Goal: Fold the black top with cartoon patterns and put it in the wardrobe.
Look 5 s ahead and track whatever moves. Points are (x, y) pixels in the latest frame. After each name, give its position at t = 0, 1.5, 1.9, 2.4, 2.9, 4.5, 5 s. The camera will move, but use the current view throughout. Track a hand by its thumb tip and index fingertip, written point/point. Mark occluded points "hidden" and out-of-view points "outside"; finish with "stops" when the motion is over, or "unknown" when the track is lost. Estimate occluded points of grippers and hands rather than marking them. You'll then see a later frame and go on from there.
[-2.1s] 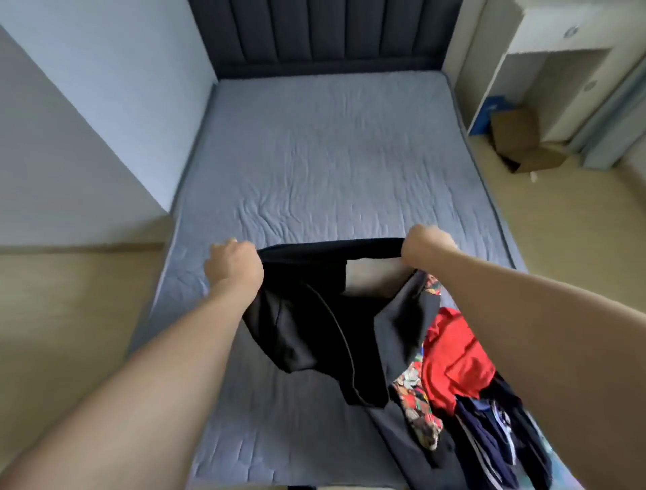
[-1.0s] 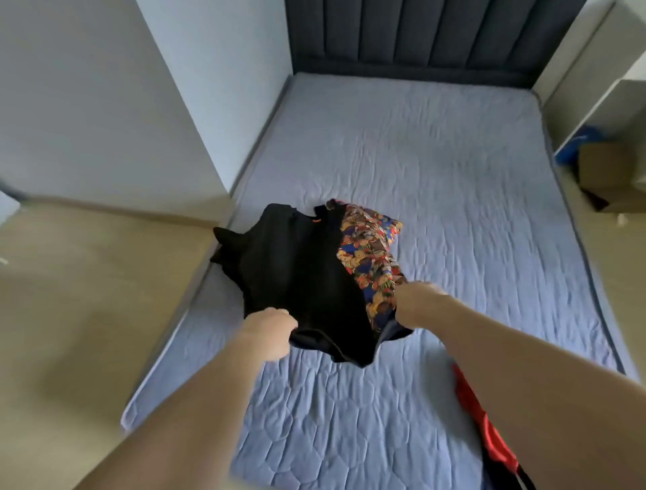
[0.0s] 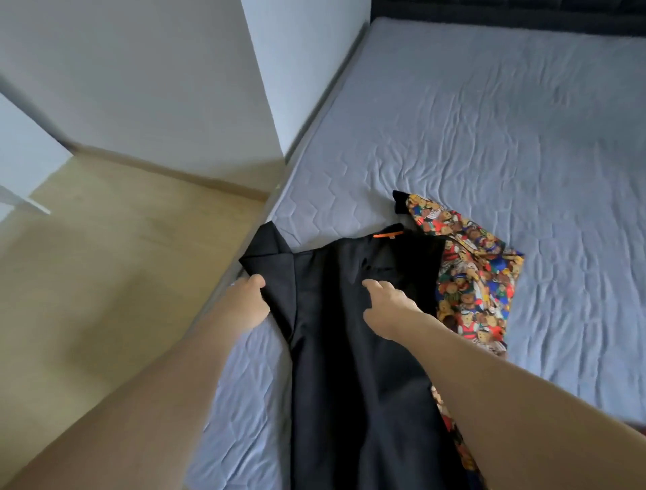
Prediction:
black sweatshirt with cartoon bear print: (378, 369) (302, 350) (341, 350) (377, 344) (383, 349) (386, 320) (403, 310)
left hand: (252, 298)/(260, 279) (166, 332)/(175, 336) (216, 293)/(219, 285) (346, 248)/(337, 253) (438, 273)/(435, 249) (535, 289)/(509, 270) (530, 305)/(504, 279)
right hand: (371, 307)/(365, 277) (265, 272)/(263, 260) (320, 270)/(321, 250) (439, 264)/(459, 247) (491, 265)/(506, 273) (608, 307)/(598, 308) (606, 255)/outside

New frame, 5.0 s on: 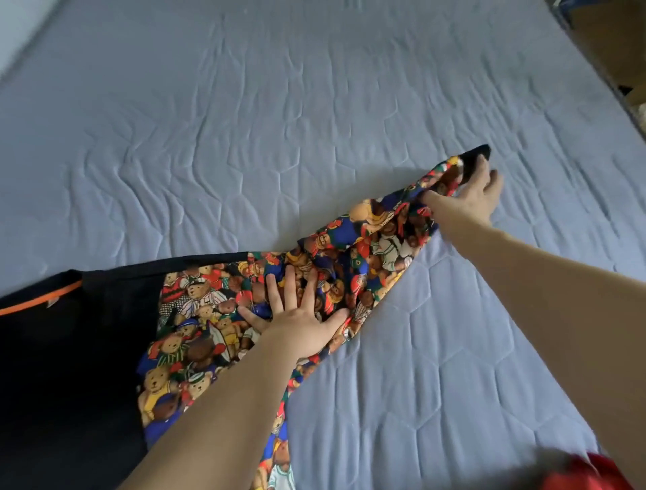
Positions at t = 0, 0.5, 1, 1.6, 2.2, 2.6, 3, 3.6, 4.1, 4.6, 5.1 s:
black sweatshirt with cartoon bear print: (101, 424) (115, 412) (105, 411) (212, 395) (219, 372) (163, 437) (97, 476) outside outside outside outside
left hand: (348, 308)/(314, 271) (349, 305)/(313, 270) (367, 289)/(336, 251) (463, 311)/(401, 245) (463, 308)/(403, 243) (416, 348)/(376, 288) (387, 354)/(356, 304) outside/(129, 475) outside outside outside
right hand: (424, 191)/(479, 155) (434, 183)/(443, 181) (560, 229)/(558, 224) (542, 252)/(549, 264) (467, 264)/(467, 229) (494, 280)/(502, 246) (409, 317)/(413, 276) (208, 430)/(252, 361) outside outside outside

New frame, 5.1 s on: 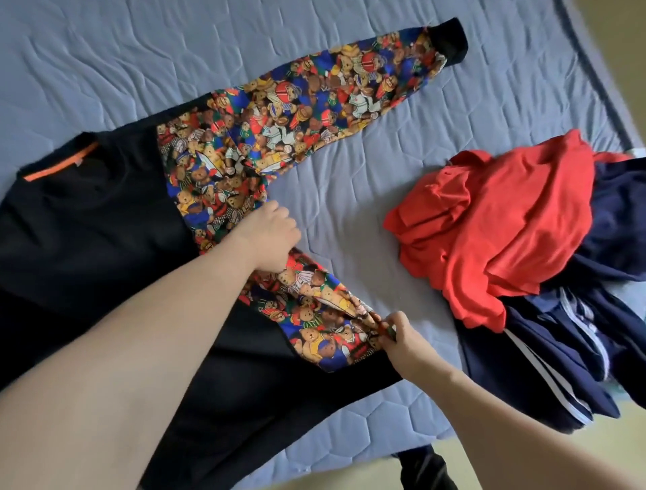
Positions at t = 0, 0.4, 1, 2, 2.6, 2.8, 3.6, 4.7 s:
black sweatshirt with cartoon bear print: (167, 283) (174, 290) (183, 283) (186, 289) (160, 325) (159, 328) (142, 320) (130, 300)
left hand: (288, 248)/(291, 238) (277, 222)/(299, 213) (273, 198)/(289, 173) (169, 411)/(129, 437) outside outside (93, 280)/(93, 247) (30, 246)/(21, 234)
right hand: (384, 336)/(388, 331) (344, 306)/(347, 325) (335, 268)/(343, 289) (352, 333)/(383, 325) (357, 342)/(395, 345) (332, 377)/(361, 320) (136, 245)/(136, 204) (132, 166)/(115, 161)

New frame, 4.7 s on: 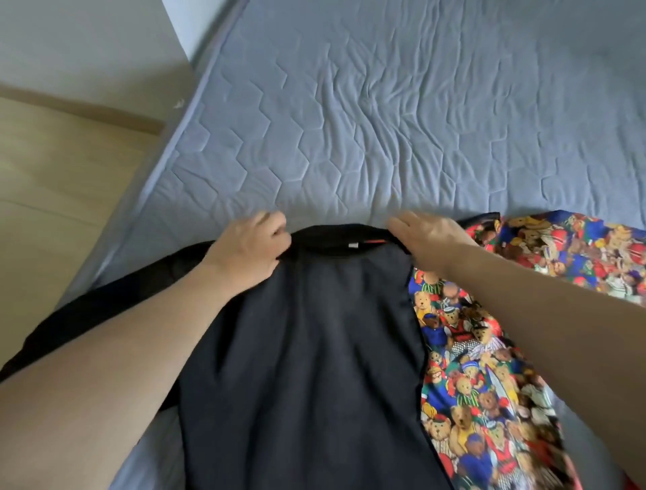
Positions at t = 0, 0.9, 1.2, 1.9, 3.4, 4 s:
black sweatshirt with cartoon bear print: (338, 379) (350, 398) (321, 413) (237, 386) (338, 396) (341, 389)
left hand: (266, 262)/(271, 249) (319, 303)/(306, 265) (188, 303)/(162, 278) outside (252, 309)/(234, 271) (296, 320)/(285, 277)
right hand: (407, 244)/(392, 230) (371, 277)/(390, 247) (379, 283)/(399, 258) (15, 454)/(25, 390) (404, 296)/(397, 284) (390, 281)/(410, 246)

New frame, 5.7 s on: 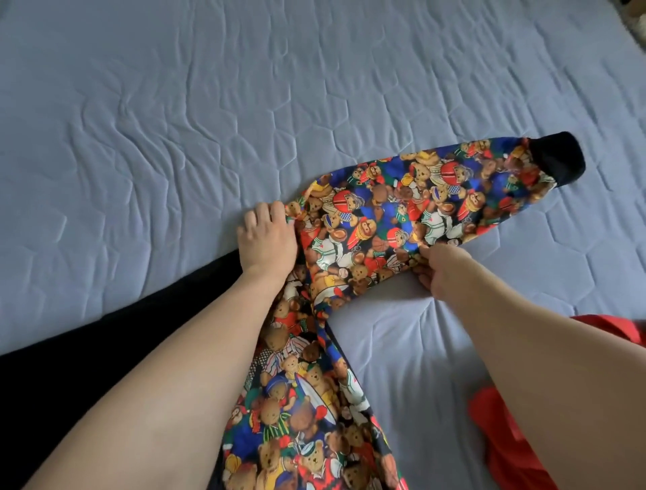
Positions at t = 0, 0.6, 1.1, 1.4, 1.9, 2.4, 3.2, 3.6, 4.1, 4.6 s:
black sweatshirt with cartoon bear print: (242, 389) (253, 359) (221, 416) outside outside outside (132, 471) (134, 474) outside (155, 465)
left hand: (287, 223)/(276, 212) (328, 243)/(317, 206) (276, 162)/(289, 165) outside outside outside (50, 397)/(35, 361) (6, 424)/outside outside (90, 398)/(71, 359)
right hand: (419, 251)/(420, 248) (440, 227)/(434, 231) (452, 110)/(445, 73) (84, 166)/(50, 93) outside (98, 416)/(129, 355) (130, 344)/(120, 299) (184, 345)/(190, 299) (265, 315)/(282, 278) (164, 318)/(172, 275)

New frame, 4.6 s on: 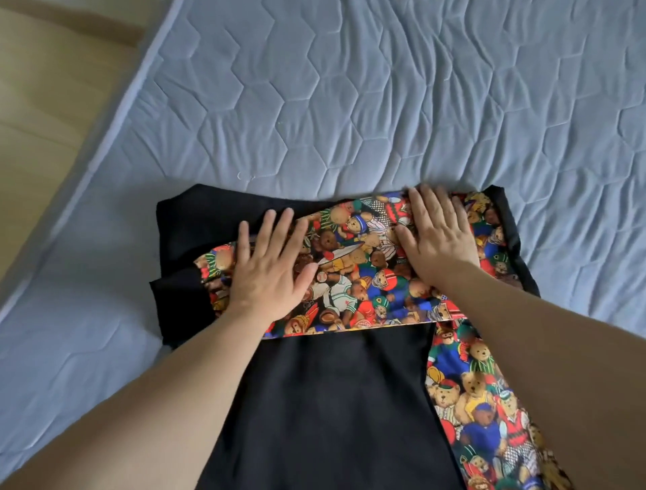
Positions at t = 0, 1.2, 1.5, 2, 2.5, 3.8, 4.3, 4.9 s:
black sweatshirt with cartoon bear print: (358, 343) (370, 424) outside (399, 475) (395, 401) (331, 295) (343, 285) (346, 270)
left hand: (312, 262)/(299, 220) outside outside outside (177, 304)/(200, 288) (231, 208)/(225, 197) (333, 231)/(324, 205) (419, 236)/(411, 189)
right hand: (401, 223)/(416, 187) outside outside unknown

